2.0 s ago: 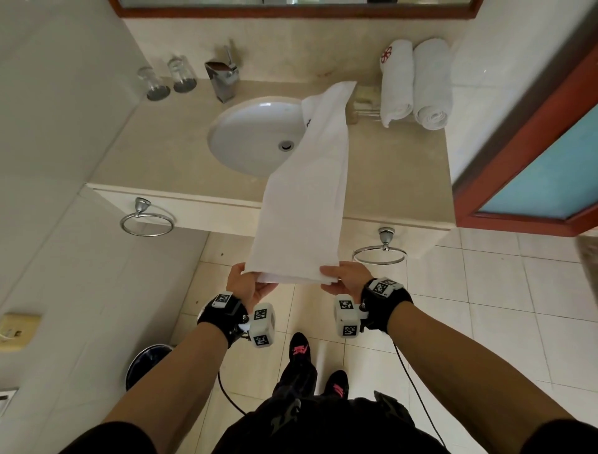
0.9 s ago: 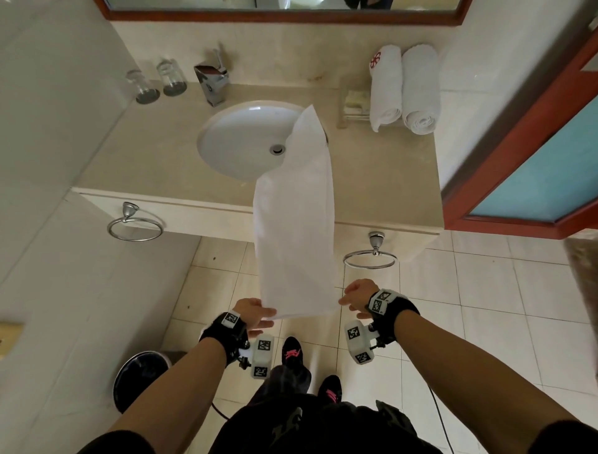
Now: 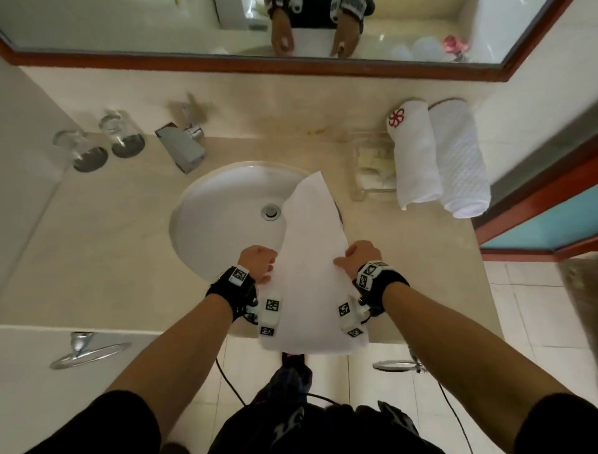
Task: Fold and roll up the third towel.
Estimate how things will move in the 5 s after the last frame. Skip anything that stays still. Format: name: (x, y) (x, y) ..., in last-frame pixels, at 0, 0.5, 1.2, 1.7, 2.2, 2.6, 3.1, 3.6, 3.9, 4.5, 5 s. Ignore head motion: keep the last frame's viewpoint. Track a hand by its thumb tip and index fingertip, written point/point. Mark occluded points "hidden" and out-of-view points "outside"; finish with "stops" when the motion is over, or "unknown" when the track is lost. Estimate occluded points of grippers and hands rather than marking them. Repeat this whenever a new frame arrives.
white towel with purple flower: (309, 267) (315, 266) (312, 255) (321, 246) (328, 245) (334, 227) (341, 231) (351, 229) (352, 229) (351, 216) (347, 227)
left hand: (276, 254)/(276, 257) (286, 234)/(281, 243) (288, 189)/(298, 193) (297, 151)/(288, 135) (319, 164)/(315, 156) (301, 114)/(294, 119) (322, 134)/(320, 143) (337, 154)/(348, 171) (338, 161)/(344, 163) (327, 140)/(319, 138) (323, 143)/(305, 141)
right hand: (334, 259)/(347, 254) (338, 231)/(352, 235) (344, 222)/(344, 219) (341, 168)/(334, 183) (358, 161)/(356, 171) (366, 139)/(378, 154) (387, 125)/(383, 152) (393, 122)/(382, 137) (394, 129)/(385, 143) (382, 117)/(385, 124) (367, 189)/(371, 186)

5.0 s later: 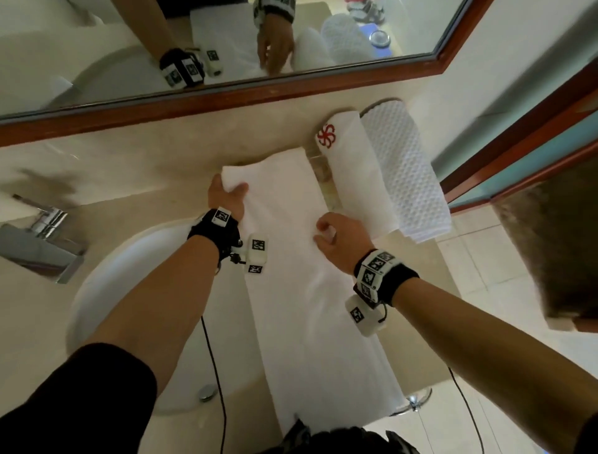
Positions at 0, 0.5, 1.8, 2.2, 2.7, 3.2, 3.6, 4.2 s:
white towel with purple flower: (304, 290) (308, 298) (313, 313) (323, 326) (330, 360) (346, 405) (354, 429) (356, 452)
left hand: (246, 181)/(222, 179) (252, 205)/(206, 192) (291, 369)/(265, 351) (295, 446)/outside outside outside outside outside
right hand: (315, 237)/(319, 232) (340, 276)/(343, 272) (366, 339)/(378, 322) (392, 426)/(399, 433) (386, 431)/(399, 438) outside/(401, 436) outside outside

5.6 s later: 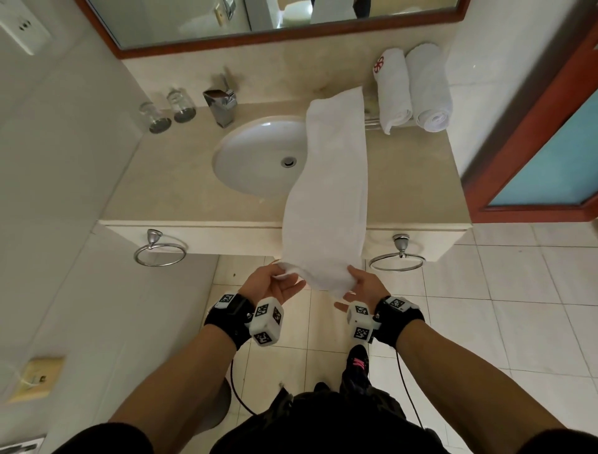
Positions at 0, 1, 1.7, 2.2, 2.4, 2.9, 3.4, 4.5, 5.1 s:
white towel with purple flower: (330, 195) (326, 198) (322, 207) (320, 205) (322, 205) (326, 190) (321, 108) (324, 163) (327, 163)
left hand: (288, 277)/(289, 269) (274, 280)/(283, 271) (290, 299)/(287, 287) (293, 301)/(287, 296) (297, 313)/(288, 296) (295, 254)/(297, 255) (281, 73)/(283, 70) (328, 224)/(326, 212) (331, 215)/(324, 217)
right hand: (346, 267)/(338, 274) (346, 270)/(346, 279) (351, 292)/(365, 278) (348, 312)/(349, 289) (353, 297)/(353, 286) (360, 251)/(363, 259) (353, 55)/(353, 56) (349, 206)/(351, 209) (353, 210)/(363, 209)

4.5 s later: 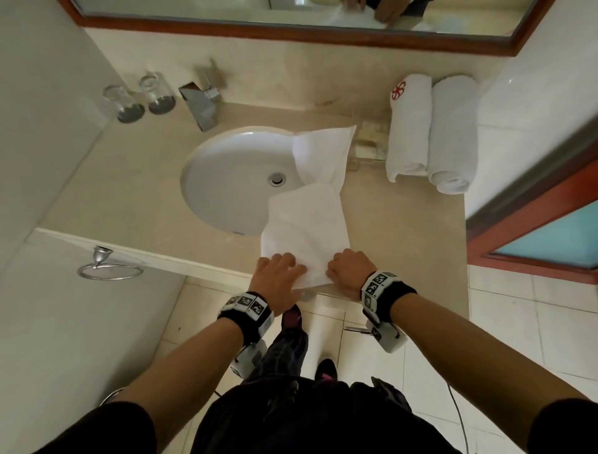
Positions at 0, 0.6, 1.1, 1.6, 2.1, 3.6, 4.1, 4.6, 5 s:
white towel with purple flower: (308, 211) (311, 212) (307, 212) (308, 211) (307, 214) (299, 228) (294, 234) (288, 235) (291, 220)
left hand: (299, 290)/(300, 271) (305, 277)/(297, 278) (303, 277)/(283, 270) (302, 295)/(310, 277) (302, 277)/(302, 280) (309, 298)/(308, 282) (304, 299)/(305, 277) (295, 297)/(297, 280) (283, 263)/(286, 246)
right hand: (328, 270)/(332, 271) (332, 275)/(344, 280) (330, 300)/(322, 290) (310, 282)/(312, 277) (314, 291)/(317, 277) (323, 296)/(325, 294) (320, 292)/(320, 285) (314, 298)/(313, 288) (297, 266)/(306, 254)

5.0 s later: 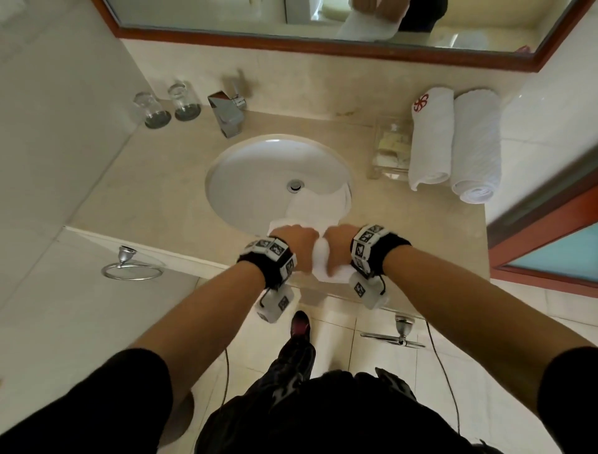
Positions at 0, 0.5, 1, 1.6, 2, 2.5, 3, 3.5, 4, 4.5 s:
white towel with purple flower: (318, 225) (301, 113) (296, 126) (294, 238) (299, 244) (298, 242) (304, 196) (294, 240) (291, 233) (295, 241)
left hand: (309, 266)/(312, 250) (291, 39)/(291, 4) (283, 109)/(286, 85) (301, 302)/(301, 281) (303, 309)/(305, 287) (302, 300)/(304, 271) (277, 195)/(286, 177) (298, 292)/(297, 275) (298, 289)/(299, 269) (307, 293)/(306, 277)
right hand: (323, 269)/(331, 258) (314, 30)/(309, 12) (305, 100)/(302, 85) (320, 292)/(316, 281) (324, 299)/(326, 291) (324, 289)/(320, 269) (327, 193)/(313, 172) (320, 281)/(322, 277) (319, 289)/(307, 257) (324, 298)/(319, 280)

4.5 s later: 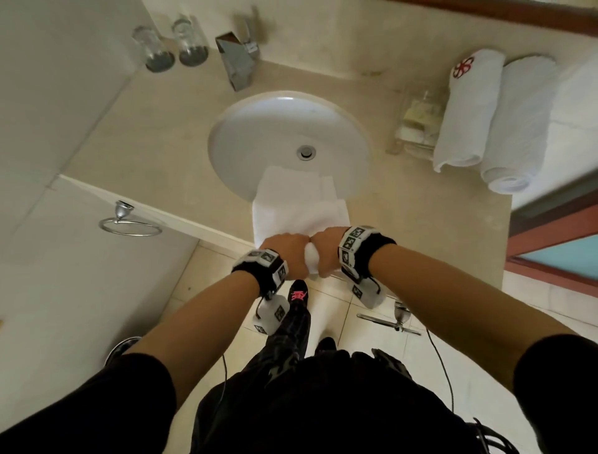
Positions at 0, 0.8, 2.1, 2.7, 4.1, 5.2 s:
white towel with purple flower: (299, 215) (310, 214) (317, 218) (317, 221) (325, 245) (367, 167)
left hand: (306, 271)/(307, 254) (320, 276)/(316, 260) (329, 279)/(324, 254) (332, 281)/(325, 256) (326, 278)/(320, 250) (354, 193)/(362, 187)
right hand: (323, 278)/(320, 259) (330, 272)/(327, 253) (338, 278)/(340, 270) (337, 281)/(339, 263) (332, 279)/(335, 249) (358, 225)/(389, 199)

